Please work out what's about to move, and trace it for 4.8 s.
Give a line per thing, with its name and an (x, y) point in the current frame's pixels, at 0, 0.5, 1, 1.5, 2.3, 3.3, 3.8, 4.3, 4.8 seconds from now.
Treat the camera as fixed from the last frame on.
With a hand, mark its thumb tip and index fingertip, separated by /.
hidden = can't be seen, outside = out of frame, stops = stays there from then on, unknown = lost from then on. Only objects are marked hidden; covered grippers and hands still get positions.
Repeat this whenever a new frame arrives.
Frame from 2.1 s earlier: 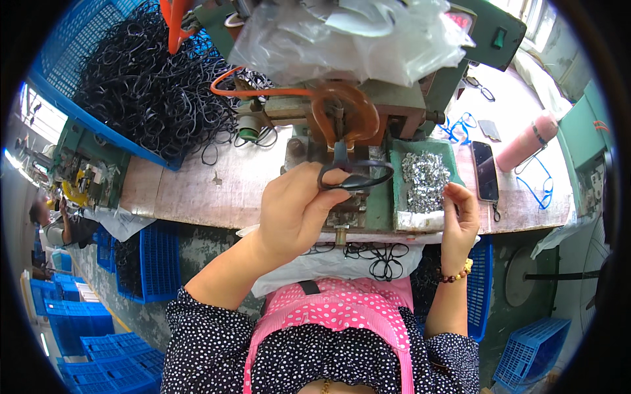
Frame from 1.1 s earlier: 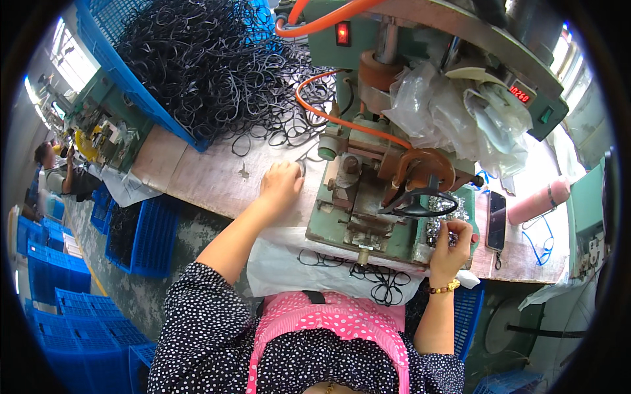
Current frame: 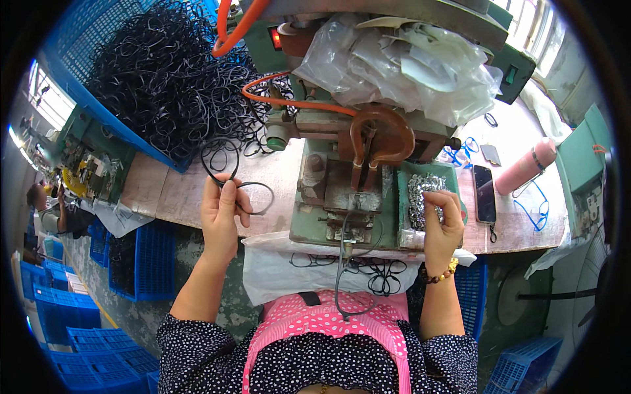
black eyeglass frame: (235, 182) (268, 151) (366, 181) (375, 187) (394, 191) (394, 191) hidden hidden hidden
black eyeglass frame: hidden hidden hidden hidden (251, 159) (249, 182) (240, 174) (278, 140) (369, 176)
left hand: (231, 184)/(236, 182) (272, 169)/(277, 152) (352, 203)/(353, 191) (358, 207)/(356, 192) (262, 173)/(253, 172) (242, 180)/(245, 181) (226, 190)/(223, 182) (266, 157)/(267, 141) (341, 203)/(347, 190)
right hand: (426, 204)/(425, 197) (357, 197)/(376, 164) (434, 198)/(441, 181) (416, 216)/(423, 209) (430, 207)/(432, 200) (431, 209)/(430, 204) (410, 207)/(410, 202) (353, 200)/(374, 169) (404, 200)/(412, 178)

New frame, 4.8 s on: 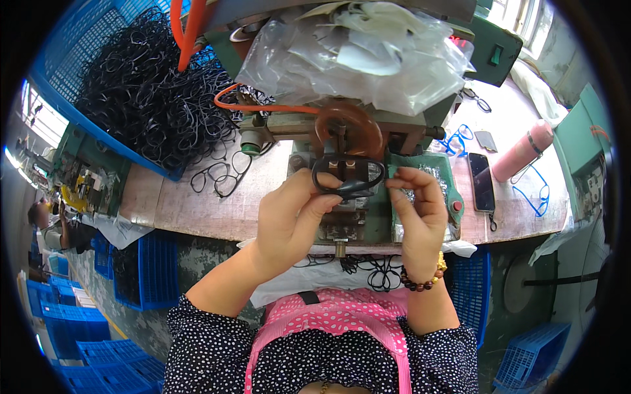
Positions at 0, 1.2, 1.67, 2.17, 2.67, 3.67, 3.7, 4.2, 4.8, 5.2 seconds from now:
black eyeglass frame: (348, 175) (357, 186) (357, 186) (357, 186) (357, 186) hidden hidden hidden hidden hidden
black eyeglass frame: (233, 174) (233, 174) (243, 185) (240, 197) (228, 182) (350, 179) (351, 178) (359, 186) stops
black eyeglass frame: (208, 177) (208, 177) (208, 177) (208, 177) (208, 177) (208, 177) (208, 177) (208, 177) (212, 175) (248, 192)
left hand: (327, 203)/(332, 189) (281, 191)/(278, 175) (241, 196)/(240, 178) (239, 196)/(250, 181) (226, 185)/(238, 180) (336, 203)/(338, 191) (338, 202)/(339, 191) (351, 207)/(345, 193) (218, 174)/(208, 166) (240, 183)/(246, 192)
right hand: (395, 194)/(401, 172) (428, 199)/(428, 194) (426, 201)/(425, 194) (424, 204)/(422, 201) (422, 200)/(422, 193) (400, 190)/(410, 166) (410, 191)/(421, 168) (409, 209)/(414, 203) (420, 201)/(419, 197) (420, 206)/(416, 200)

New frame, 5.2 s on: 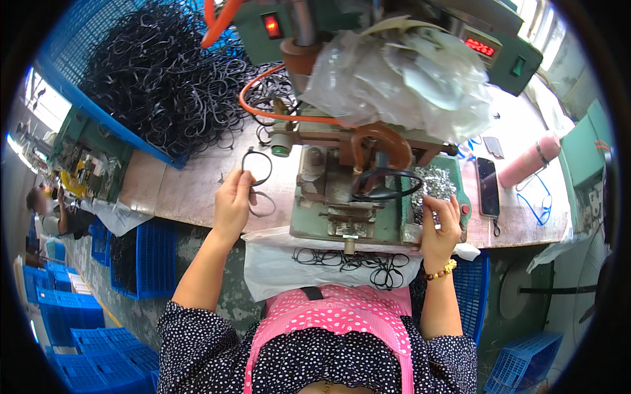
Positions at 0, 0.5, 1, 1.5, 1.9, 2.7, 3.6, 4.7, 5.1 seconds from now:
black eyeglass frame: (256, 183) (258, 163) (267, 142) (355, 178) (358, 180) (390, 180) (390, 180) hidden hidden
black eyeglass frame: hidden hidden hidden hidden hidden hidden (262, 193) (305, 181) (371, 180)
left hand: (248, 173)/(253, 183) (250, 176)/(260, 161) (253, 149)/(262, 139) (345, 202)/(349, 189) (353, 201)/(353, 186) (275, 154)/(266, 139) (248, 200)/(254, 192) (311, 201)/(318, 188) (357, 201)/(357, 185)
right hand: (429, 207)/(426, 200) (419, 199)/(422, 195) (359, 194)/(377, 159) (407, 193)/(416, 166) (444, 207)/(448, 195) (431, 201)/(434, 200) (431, 205)/(428, 200) (365, 192)/(380, 163) (458, 197)/(467, 183)

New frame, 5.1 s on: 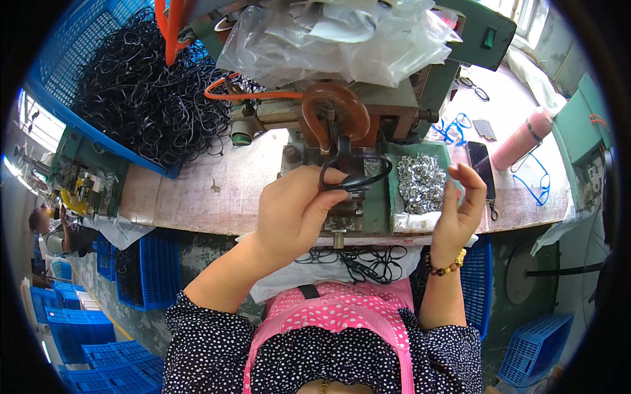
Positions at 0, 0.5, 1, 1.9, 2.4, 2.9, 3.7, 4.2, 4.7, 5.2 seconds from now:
black eyeglass frame: (355, 172) (369, 174) (376, 171) (376, 171) (376, 171) hidden hidden hidden hidden hidden
black eyeglass frame: hidden hidden hidden (237, 181) (245, 144) (309, 172) (351, 177) (362, 176) stops
black eyeglass frame: hidden hidden hidden hidden hidden hidden hidden hidden (254, 169) (222, 170)
left hand: (336, 194)/(335, 178) (334, 199)/(331, 182) (260, 150)/(249, 141) (233, 198)/(240, 182) (233, 163)/(236, 143) (299, 196)/(302, 178) (333, 200)/(333, 182) (254, 144)/(245, 134) (250, 150)/(253, 158) (208, 180)/(216, 169)
right hand: (446, 182)/(454, 167) (411, 192)/(413, 191) (421, 190)/(421, 185) (420, 189)/(419, 181) (352, 184)/(361, 161) (353, 183)/(365, 150) (408, 195)/(412, 188) (419, 191)/(420, 192) (420, 192)/(416, 184) (411, 190)/(410, 182)

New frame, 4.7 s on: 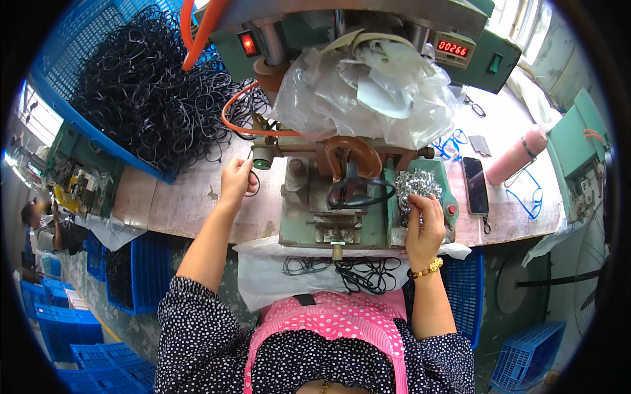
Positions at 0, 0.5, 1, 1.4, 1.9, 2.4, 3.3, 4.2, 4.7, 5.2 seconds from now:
black eyeglass frame: (251, 177) (226, 180) (248, 156) (251, 152) (346, 190) (352, 203) (376, 187) (376, 187) hidden hidden
black eyeglass frame: hidden hidden hidden hidden hidden hidden hidden (241, 195) (213, 176) (298, 197)
left hand: (249, 159)/(251, 167) (213, 189)/(221, 178) (230, 165)/(244, 153) (233, 162)/(247, 150) (327, 211)/(332, 199) (337, 216)/(336, 199) (276, 167)/(276, 155) (238, 196)/(246, 200) (207, 185)/(217, 166) (296, 212)/(304, 193)
right hand: (416, 206)/(413, 198) (409, 205)/(408, 197) (363, 198)/(363, 191) (342, 202)/(359, 169) (373, 200)/(376, 166) (448, 205)/(454, 190) (413, 202)/(420, 204) (415, 205)/(413, 200) (365, 201)/(371, 179) (352, 200)/(365, 167)

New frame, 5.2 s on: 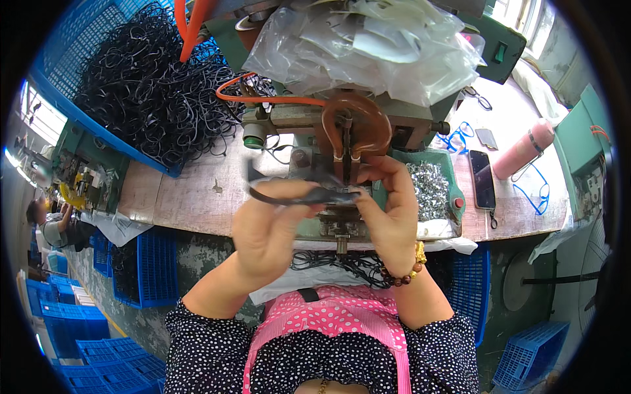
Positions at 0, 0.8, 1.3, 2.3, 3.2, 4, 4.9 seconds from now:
black eyeglass frame: (301, 189) (357, 188) (369, 179) (369, 179) hidden hidden hidden
black eyeglass frame: hidden hidden hidden (264, 183) (258, 186) (241, 151) (362, 188)
left hand: (297, 204)/(305, 184) (341, 209)/(340, 194) (313, 201)/(312, 183) (255, 180)/(252, 172) (243, 199)/(247, 194) (246, 170)/(248, 155) (337, 206)/(335, 192)
right hand: (356, 192)/(370, 158) (421, 214)/(423, 202) (423, 193)/(423, 190) (423, 198)/(420, 193) (422, 196)/(419, 191) (345, 189)/(364, 155) (469, 199)/(477, 188)

